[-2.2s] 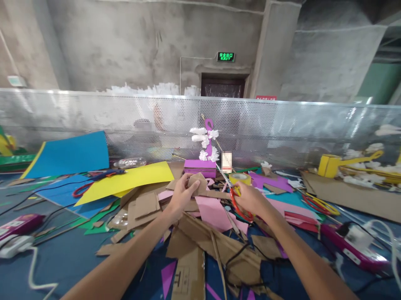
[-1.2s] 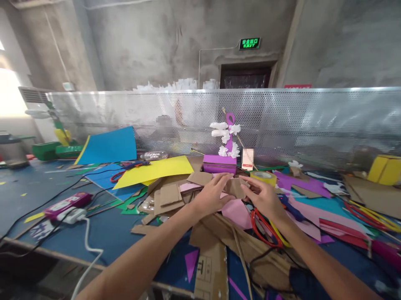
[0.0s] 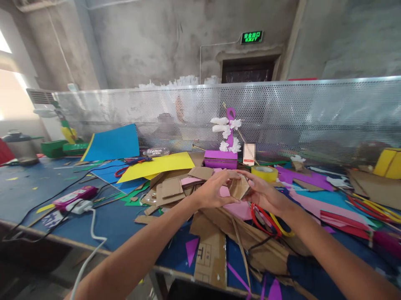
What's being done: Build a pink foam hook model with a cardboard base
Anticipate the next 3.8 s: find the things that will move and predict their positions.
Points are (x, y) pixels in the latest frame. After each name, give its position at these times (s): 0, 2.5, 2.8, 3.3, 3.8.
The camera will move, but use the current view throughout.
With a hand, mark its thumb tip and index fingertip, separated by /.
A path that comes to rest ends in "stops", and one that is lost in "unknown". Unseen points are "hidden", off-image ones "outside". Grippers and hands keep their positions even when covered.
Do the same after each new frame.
small polygonal cardboard piece: (238, 187) hidden (229, 181) stops
left hand: (241, 205)/(243, 179) (224, 184)/(226, 176) (227, 190)/(230, 176) (223, 190)/(232, 177) (221, 188)/(233, 176)
right hand: (246, 181)/(235, 172) (221, 186)/(219, 184) (239, 175)/(238, 171) (236, 183)/(233, 175) (236, 183)/(233, 173)

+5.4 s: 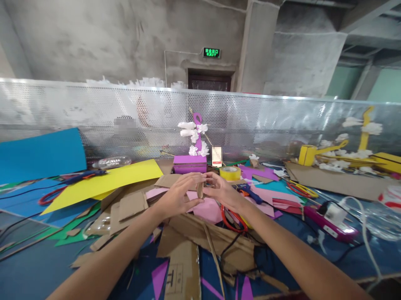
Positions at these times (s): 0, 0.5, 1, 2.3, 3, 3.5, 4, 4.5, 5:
small polygonal cardboard piece: (200, 188) (200, 190) (202, 189) (236, 166) hidden hidden hidden hidden hidden
pink foam hook with cardboard base: (150, 195) (150, 195) (150, 195) hidden hidden hidden hidden hidden (147, 161)
narrow cardboard strip: hidden hidden hidden (199, 189) (197, 189) (198, 190) (193, 190) (189, 188) (185, 184)
left hand: (203, 201)/(208, 180) (204, 202)/(208, 182) (205, 202)/(209, 181) (179, 193)/(185, 179) (184, 193)/(189, 188) (177, 190)/(190, 185) (157, 198)/(162, 182) (153, 188)/(160, 173) (142, 168)/(146, 156)
right hand: (202, 191)/(203, 178) (202, 192)/(200, 179) (203, 191)/(201, 179) (235, 164)/(233, 159) (216, 190)/(204, 186) (219, 191)/(204, 185) (216, 189)/(204, 184) (206, 194)/(198, 190) (212, 193)/(200, 187)

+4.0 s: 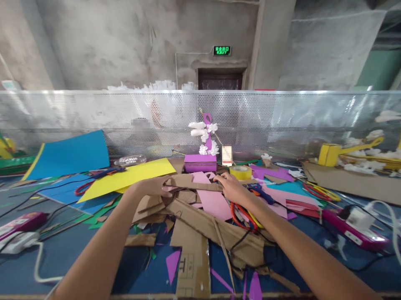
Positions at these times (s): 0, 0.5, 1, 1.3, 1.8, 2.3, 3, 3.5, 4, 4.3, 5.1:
small polygonal cardboard piece: hidden hidden hidden hidden (220, 180) (220, 179) (230, 169) (228, 173) (225, 174) (225, 174) (219, 174)
pink foam hook with cardboard base: hidden hidden (160, 158) (183, 158) (207, 172) (207, 173) (215, 163) (207, 148) (200, 151) (201, 150) (194, 151)
narrow cardboard strip: (203, 187) (198, 184) (194, 180) (198, 190) stops
left hand: (169, 193)/(174, 179) (165, 184)/(172, 170) (156, 165)/(159, 154) (178, 165)/(179, 154) (199, 171)/(203, 165) (200, 171)/(201, 168) (196, 172)/(192, 172) (196, 169)/(190, 163) (200, 173)/(197, 167) (201, 174)/(197, 166) (197, 180)/(195, 183)
right hand: (226, 187)/(213, 181) (216, 191)/(207, 187) (221, 190)/(209, 185) (213, 183)/(210, 176) (219, 171)/(220, 167) (219, 173)/(219, 168) (228, 167)/(229, 161) (230, 164)/(222, 165) (227, 165)/(221, 171) (228, 167)/(220, 170) (217, 180)/(215, 164)

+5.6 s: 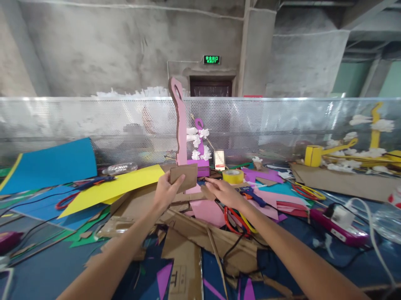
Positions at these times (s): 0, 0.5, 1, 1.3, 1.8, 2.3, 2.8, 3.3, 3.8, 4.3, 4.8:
small polygonal cardboard piece: (209, 192) (205, 213) stops
pink foam hook with cardboard base: (182, 152) (209, 160) (204, 159) (201, 163) (183, 157) (177, 158) stops
blue hot glue gun: (253, 195) (253, 195) (253, 195) (253, 195) (250, 193) (248, 191) (248, 184) (234, 163) (226, 172) (220, 178) (223, 175)
left hand: (185, 175)/(183, 172) (203, 194)/(206, 172) (193, 183)/(191, 173) (195, 190)/(194, 178) (183, 178)/(180, 174) (176, 178)/(173, 176) (174, 176)/(171, 174) (174, 176)/(172, 173) (174, 176)/(172, 174) (178, 178)/(176, 174) (178, 178)/(176, 175)
right hand: (205, 185)/(202, 180) (204, 187)/(199, 179) (208, 185)/(207, 177) (208, 186)/(208, 181) (215, 176)/(213, 171) (253, 199)/(245, 188) (256, 193)/(248, 182) (234, 171)/(234, 168) (224, 184)/(222, 181) (218, 179)/(216, 188) (218, 178)/(224, 194)

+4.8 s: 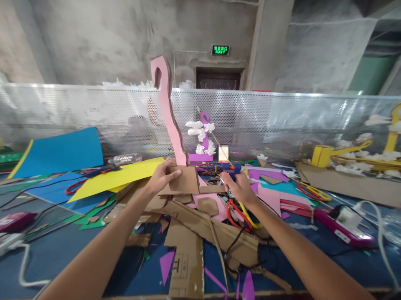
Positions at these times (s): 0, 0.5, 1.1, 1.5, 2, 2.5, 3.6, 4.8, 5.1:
right hand: (222, 173)/(227, 189) (220, 174)/(228, 188) (221, 174)/(224, 185) (221, 174)/(226, 188) (220, 174)/(226, 188) (221, 173)/(219, 182) (220, 173)/(226, 187) stops

